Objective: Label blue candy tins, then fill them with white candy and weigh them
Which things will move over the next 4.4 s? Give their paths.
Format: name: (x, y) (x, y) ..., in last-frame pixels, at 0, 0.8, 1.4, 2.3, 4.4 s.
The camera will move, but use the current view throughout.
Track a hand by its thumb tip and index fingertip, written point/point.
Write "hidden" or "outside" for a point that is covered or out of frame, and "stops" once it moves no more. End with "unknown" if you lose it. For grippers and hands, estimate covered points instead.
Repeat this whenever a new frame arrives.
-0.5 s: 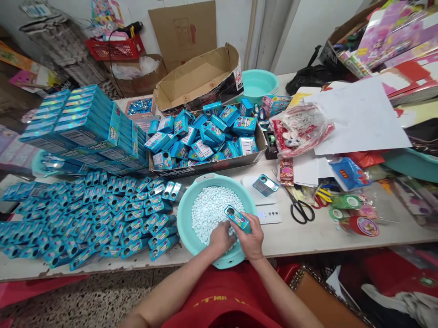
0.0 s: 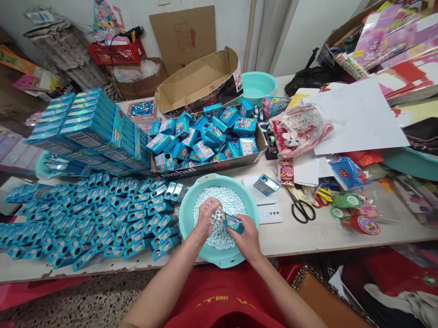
blue candy tin with label: (233, 222) (228, 219) (228, 216) (261, 229) hidden
handful of white candies: (218, 215) (215, 208) (217, 205) hidden hidden
left hand: (219, 202)/(218, 207) (215, 192)/(213, 192) (216, 190)/(217, 196) (224, 200)/(227, 199) unknown
right hand: (228, 224)/(233, 217) (222, 224)/(227, 215) (223, 219)/(226, 212) (248, 238)/(252, 226) (279, 199)/(283, 196)

